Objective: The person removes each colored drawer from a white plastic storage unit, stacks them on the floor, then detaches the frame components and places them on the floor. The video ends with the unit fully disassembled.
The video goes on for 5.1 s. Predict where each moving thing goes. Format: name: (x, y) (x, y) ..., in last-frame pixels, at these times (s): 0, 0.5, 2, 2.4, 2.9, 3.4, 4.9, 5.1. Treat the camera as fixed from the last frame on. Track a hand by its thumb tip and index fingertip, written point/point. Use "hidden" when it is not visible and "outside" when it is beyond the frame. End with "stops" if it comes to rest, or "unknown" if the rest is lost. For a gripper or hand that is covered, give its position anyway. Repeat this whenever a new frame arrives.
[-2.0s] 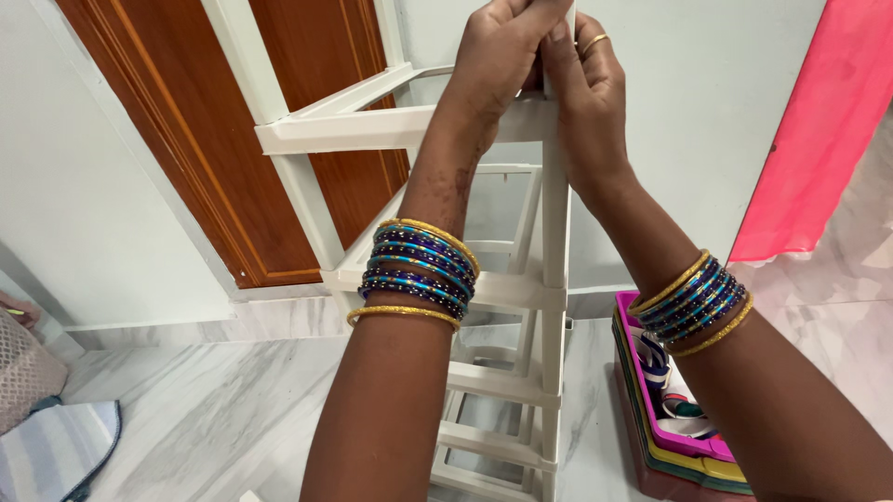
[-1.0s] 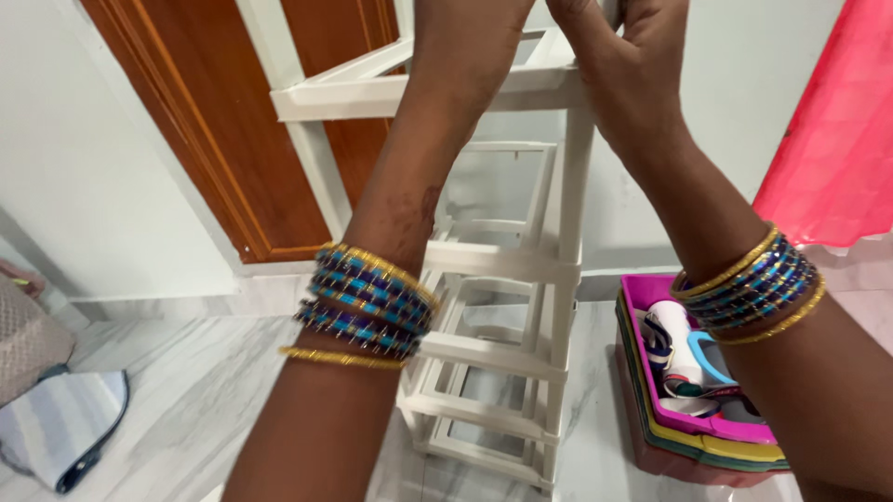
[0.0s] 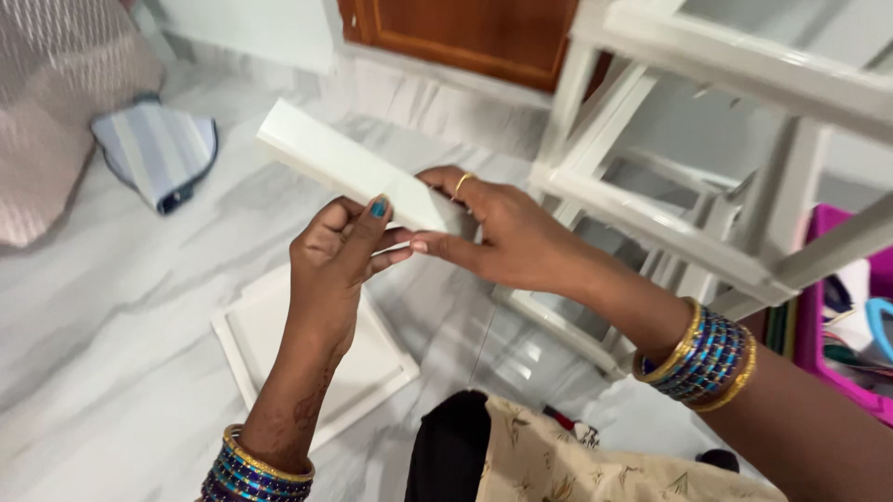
white plastic support post: (363, 169) (390, 298) (420, 333) (415, 326) stops
white plastic storage unit frame: (698, 195) (698, 195) (698, 195) (698, 195) (698, 195) (698, 195) (858, 155) outside
left hand: (377, 204)/(389, 214) (400, 319)/(403, 319) (433, 353)/(429, 350) (434, 301)/(431, 293) (476, 222)/(472, 200) (621, 143)/(610, 65) (772, 168)/(824, 119) (840, 168)/(889, 103)
right hand: (418, 248)/(419, 183) (415, 335)/(422, 314) (440, 360)/(445, 347) (440, 306)/(441, 297) (500, 229)/(495, 215) (661, 143)/(690, 84) (889, 205)/outside outside

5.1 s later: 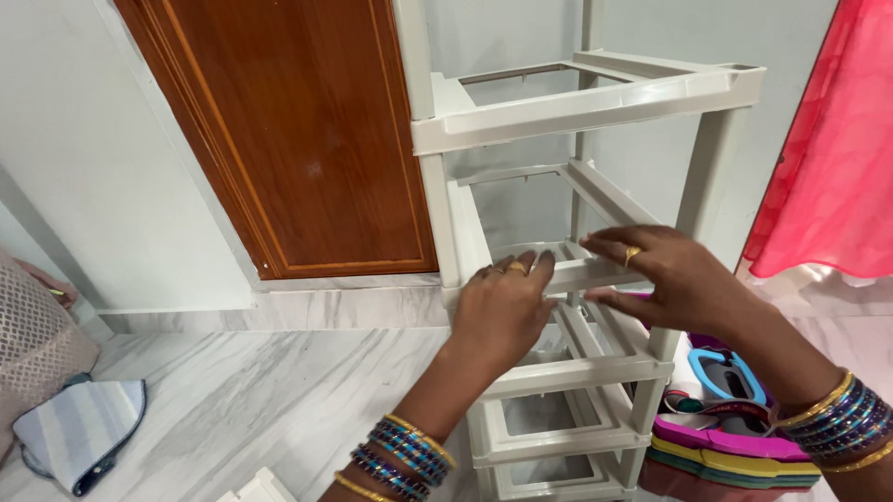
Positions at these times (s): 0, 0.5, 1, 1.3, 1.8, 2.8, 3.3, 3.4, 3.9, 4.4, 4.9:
white plastic support post: (413, 46) (413, 46) (422, 26) (417, 30) (415, 38) (421, 47) (418, 88) (407, 102) (297, 260) (311, 370) (370, 501)
left hand: (545, 290)/(544, 250) (422, 79)/(390, 53) (432, 86)/(434, 70) (433, 84)/(426, 70) (424, 81)/(422, 60) (426, 74)/(422, 45) (409, 65)/(424, 65) (400, 72)/(415, 67) (298, 231)/(309, 215) (335, 423)/(334, 400) outside
right hand: (592, 293)/(583, 242) (467, 66)/(479, 23) (426, 52)/(430, 72) (420, 50)/(423, 69) (414, 48)/(420, 71) (426, 41)/(438, 71) (428, 42)/(429, 50) (425, 54)/(422, 59) (323, 206)/(327, 219) (332, 408)/(337, 387) outside

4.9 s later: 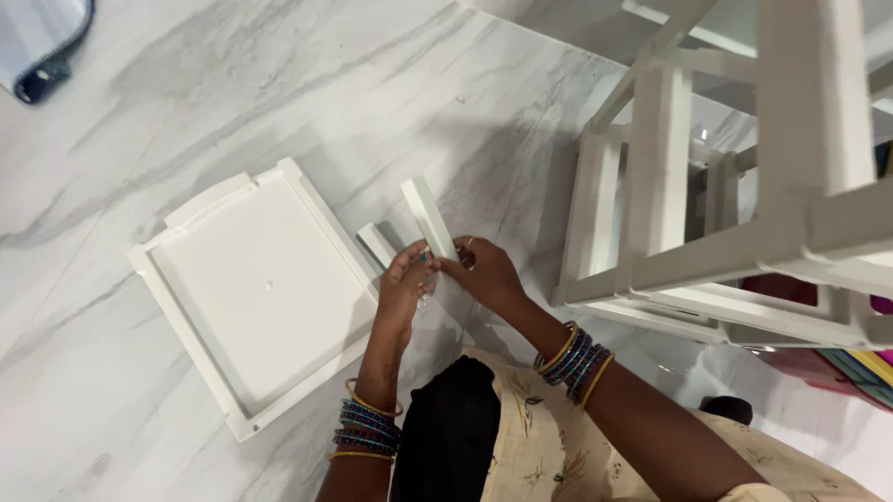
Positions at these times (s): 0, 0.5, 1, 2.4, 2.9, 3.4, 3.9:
white plastic support post: (431, 227) (429, 255) (428, 252) (494, 308) stops
white plastic storage unit frame: (726, 195) (726, 195) (726, 195) (726, 195) outside outside outside
left hand: (425, 257)/(427, 243) (433, 284)/(435, 278) (436, 279)/(436, 276) outside (841, 277)/(801, 131) outside (865, 179)/(805, 6)
right hand: (436, 264)/(452, 248) (439, 286)/(452, 279) (442, 286)/(454, 267) outside outside (842, 350)/outside outside

